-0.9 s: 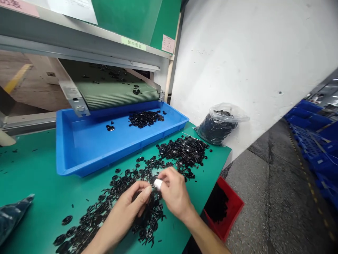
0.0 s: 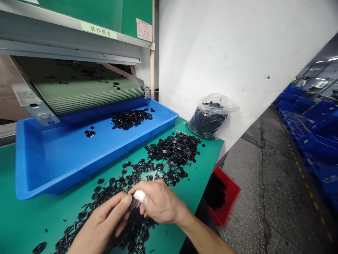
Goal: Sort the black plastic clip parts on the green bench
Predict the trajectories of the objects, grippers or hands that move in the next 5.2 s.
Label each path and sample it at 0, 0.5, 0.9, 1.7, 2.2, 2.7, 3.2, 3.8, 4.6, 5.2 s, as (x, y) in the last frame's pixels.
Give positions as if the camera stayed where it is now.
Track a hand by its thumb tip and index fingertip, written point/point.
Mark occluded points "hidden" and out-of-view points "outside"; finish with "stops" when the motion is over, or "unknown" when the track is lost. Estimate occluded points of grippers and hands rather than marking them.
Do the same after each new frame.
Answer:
handful of black plastic discs: (128, 214) (127, 195) (139, 172) (222, 101) hidden hidden hidden hidden hidden hidden
handful of black plastic discs: hidden hidden hidden hidden hidden hidden (145, 185) (146, 195) (150, 180) (161, 183)
black plastic disc: (134, 202) (131, 189) (146, 157) hidden hidden hidden hidden hidden hidden hidden
black plastic disc: hidden hidden hidden hidden (172, 165) (156, 196) (146, 183) hidden hidden hidden
left hand: (134, 198)/(127, 221) (132, 180)/(135, 178) (149, 149)/(149, 150) (229, 94)/(229, 94) (173, 166)/(171, 167) (155, 191)/(158, 189) (146, 176)/(151, 178) (149, 178)/(149, 190) (153, 172)/(153, 171) (167, 170)/(167, 181)
right hand: (146, 195)/(130, 197) (170, 145)/(160, 145) (172, 150)/(163, 145) (172, 156)/(165, 150) (173, 168)/(170, 162) (163, 199)/(151, 199) (164, 167)/(160, 167) (157, 184)/(147, 180) (184, 157)/(176, 153) (171, 176)/(163, 172)

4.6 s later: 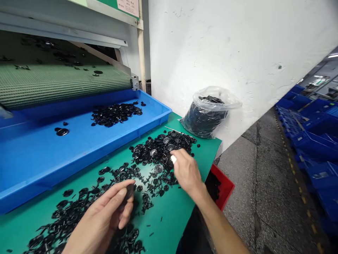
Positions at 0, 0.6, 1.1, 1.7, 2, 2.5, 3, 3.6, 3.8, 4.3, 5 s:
handful of black plastic discs: (127, 194) (141, 199) (141, 188) (132, 191) (131, 194) hidden hidden (122, 186) (119, 187) (133, 194) hidden
black plastic disc: hidden hidden hidden hidden hidden (144, 179) (145, 188) hidden hidden hidden hidden
black plastic disc: hidden hidden hidden hidden hidden hidden hidden hidden hidden (143, 179) (152, 180)
left hand: (131, 185)/(135, 180) (150, 182)/(150, 195) (144, 178)/(147, 193) (146, 178)/(142, 180) (141, 174)/(143, 177) (143, 178)/(142, 193) (145, 180)/(141, 198) (130, 168)/(132, 167) (130, 167)/(131, 169) (144, 176)/(142, 193) (153, 185)/(149, 192)
right hand: (174, 161)/(165, 156) (156, 187)/(147, 182) (166, 171)/(157, 173) (169, 159)/(164, 157) (166, 162)/(163, 165) (152, 186)/(144, 183) (152, 182)/(142, 183) (160, 170)/(146, 172) (161, 172)/(150, 177) (149, 184)/(141, 174) (156, 176)/(153, 171)

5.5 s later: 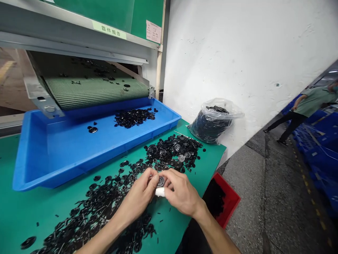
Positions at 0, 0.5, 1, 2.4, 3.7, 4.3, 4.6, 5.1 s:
handful of black plastic discs: hidden (156, 176) (145, 180) hidden (145, 178) (153, 188) (151, 185) (148, 178)
black plastic disc: (160, 181) (156, 172) hidden hidden hidden hidden hidden hidden
left hand: (161, 174)/(158, 184) (157, 167)/(159, 169) (152, 166)/(151, 165) (157, 169)/(156, 180) (152, 162)/(153, 167) (162, 171)/(161, 178) (162, 172)/(163, 180) (153, 162)/(155, 164)
right hand: (169, 185)/(159, 181) (173, 167)/(164, 165) (169, 157)/(163, 157) (164, 175)/(156, 171) (181, 150)/(176, 147) (171, 181)/(159, 179) (166, 178)/(161, 177) (179, 152)/(172, 152)

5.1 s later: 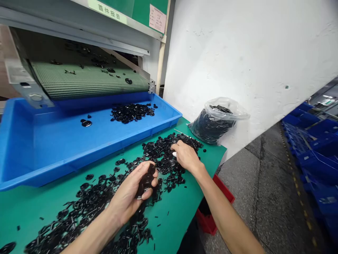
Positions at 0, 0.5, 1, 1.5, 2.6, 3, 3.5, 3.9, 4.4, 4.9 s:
handful of black plastic discs: (146, 180) (151, 189) hidden hidden (148, 186) (152, 186) (156, 186) (135, 177) (150, 186) hidden
black plastic disc: hidden hidden hidden hidden (169, 161) (163, 183) (161, 178) hidden hidden hidden
left hand: (153, 162)/(155, 164) (160, 168)/(160, 176) (163, 172)/(162, 183) (162, 174)/(156, 190) (158, 167)/(159, 168) (166, 175)/(161, 188) (161, 169)/(159, 181) (142, 159)/(146, 157) (158, 167)/(158, 177) (158, 178)/(158, 183)
right hand: (179, 152)/(171, 151) (175, 171)/(164, 175) (168, 178)/(160, 174) (166, 179)/(160, 180) (171, 163)/(166, 160) (170, 186)/(161, 185) (167, 167)/(161, 171) (159, 155)/(153, 155) (163, 170)/(158, 162) (161, 172)/(158, 173)

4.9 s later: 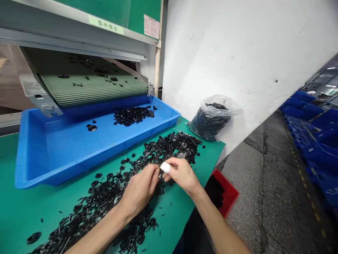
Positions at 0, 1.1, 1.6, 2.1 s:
handful of black plastic discs: hidden (151, 167) (173, 125) (168, 104)
left hand: (160, 173)/(160, 177) (158, 158)/(154, 166) (179, 117)/(179, 119) (175, 89)/(173, 88)
right hand: (162, 167)/(159, 168) (177, 164)/(168, 163) (175, 163)/(171, 152) (147, 158)/(142, 153)

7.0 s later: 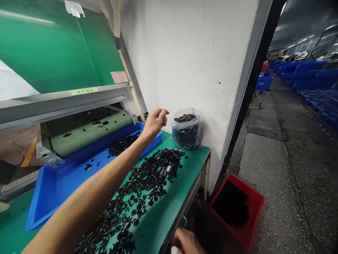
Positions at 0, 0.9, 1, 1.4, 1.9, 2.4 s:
left hand: (168, 113)/(170, 115) (131, 198)/(140, 202) (132, 198)/(139, 204) (131, 196)/(136, 200) (130, 197)/(136, 196) (129, 197)/(135, 197)
right hand: (174, 237)/(172, 237) (161, 182)/(156, 186) (161, 180)/(156, 182) (164, 176)/(157, 175) (165, 176)/(158, 171) (165, 174)/(159, 175)

